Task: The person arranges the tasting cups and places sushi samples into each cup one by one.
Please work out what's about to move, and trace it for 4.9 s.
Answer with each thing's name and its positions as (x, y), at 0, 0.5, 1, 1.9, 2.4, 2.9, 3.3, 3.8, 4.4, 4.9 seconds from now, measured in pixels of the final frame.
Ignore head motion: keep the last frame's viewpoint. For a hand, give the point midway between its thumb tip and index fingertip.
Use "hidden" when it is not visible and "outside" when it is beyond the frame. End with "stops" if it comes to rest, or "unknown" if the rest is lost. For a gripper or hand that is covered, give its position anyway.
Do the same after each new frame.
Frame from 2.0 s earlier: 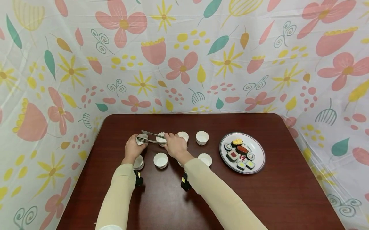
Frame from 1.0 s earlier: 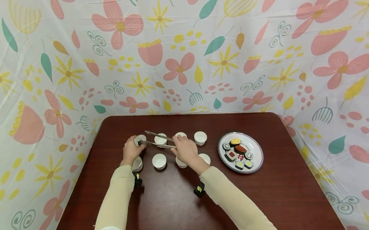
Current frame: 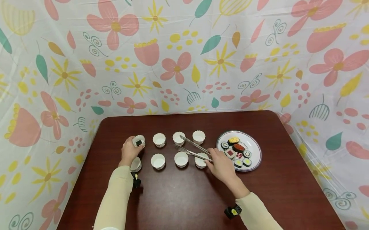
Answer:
metal tongs: (196, 150) (220, 153) (246, 159) (264, 162) (265, 163) (265, 163) (265, 163) (266, 163) (267, 162) (268, 162)
right hand: (213, 156) (237, 160) (264, 167) (283, 173) (284, 174) (284, 175) (283, 175) (285, 175) (286, 174) (287, 173)

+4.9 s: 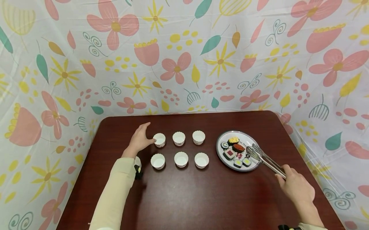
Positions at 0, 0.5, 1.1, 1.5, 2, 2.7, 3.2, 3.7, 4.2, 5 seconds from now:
metal tongs: (268, 162) (269, 162) (268, 161) (267, 160) (266, 158) (256, 152) (244, 145) (230, 139) (216, 135) (194, 134)
spiral-patterned sushi roll: (251, 150) (252, 149) (251, 149) (250, 148) (248, 145) (239, 139) (227, 134) (213, 129) (200, 127) (180, 128)
left hand: (159, 131) (164, 135) (165, 138) stops
right hand: (286, 173) (287, 173) (286, 172) (285, 171) (283, 169) (272, 163) (261, 155) (246, 148) (232, 144) (211, 140)

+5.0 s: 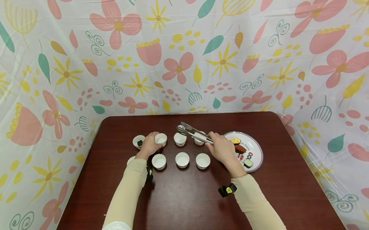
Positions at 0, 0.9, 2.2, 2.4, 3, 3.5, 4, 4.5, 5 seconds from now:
metal tongs: (196, 134) (176, 138) (175, 140) (175, 140) (184, 143) (201, 150) (225, 155) (246, 159) (261, 167)
spiral-patterned sushi roll: (181, 128) (161, 136) (161, 138) stops
right hand: (213, 140) (194, 144) (191, 145) (193, 145) (202, 148) (218, 157) (241, 163) (264, 171) (279, 179)

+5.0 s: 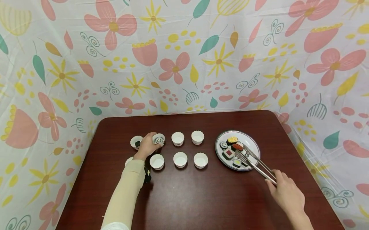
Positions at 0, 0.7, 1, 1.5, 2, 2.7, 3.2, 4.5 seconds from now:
metal tongs: (258, 165) (264, 173) (265, 174) (260, 171) (261, 171) (262, 170) (261, 168) (258, 164)
square sushi roll with yellow-green center: (245, 162) (245, 162) (245, 162) (245, 161) (246, 160) (246, 158) (246, 156) (244, 152)
left hand: (164, 139) (164, 139) (164, 139) (164, 139) (165, 139) (164, 137) (164, 136) (168, 147)
right hand: (275, 177) (282, 185) (283, 187) (279, 183) (280, 184) (280, 182) (278, 180) (276, 176)

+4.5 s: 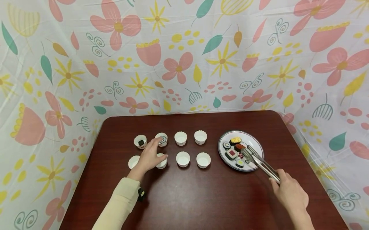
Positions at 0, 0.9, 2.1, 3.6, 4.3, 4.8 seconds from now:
metal tongs: (262, 165) (254, 157) (231, 146) (197, 140) stops
square sushi roll with yellow-green center: (247, 152) (238, 145) (217, 136) (183, 135) (181, 136) (181, 138)
left hand: (171, 146) (184, 138) stops
right hand: (280, 177) (271, 168) (248, 156) (214, 147) stops

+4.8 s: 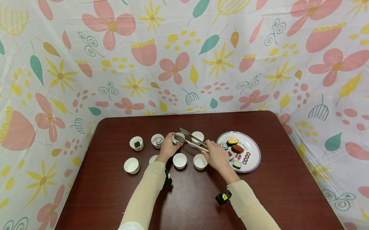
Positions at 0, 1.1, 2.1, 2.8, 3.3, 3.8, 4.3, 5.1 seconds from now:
metal tongs: (193, 141) (221, 149) (249, 166) (255, 174) (256, 173) (257, 173) (260, 173) (261, 171)
square sushi roll with yellow-green center: (237, 165) (237, 165) (237, 165) (237, 165) (239, 163) (240, 162) (244, 161) (244, 159)
left hand: (184, 138) (184, 138) (183, 139) (183, 139) (183, 139) (183, 137) (190, 134) (204, 134)
right hand: (209, 148) (238, 158) (268, 177) (272, 184) (275, 185) (276, 185) (278, 184) (279, 182)

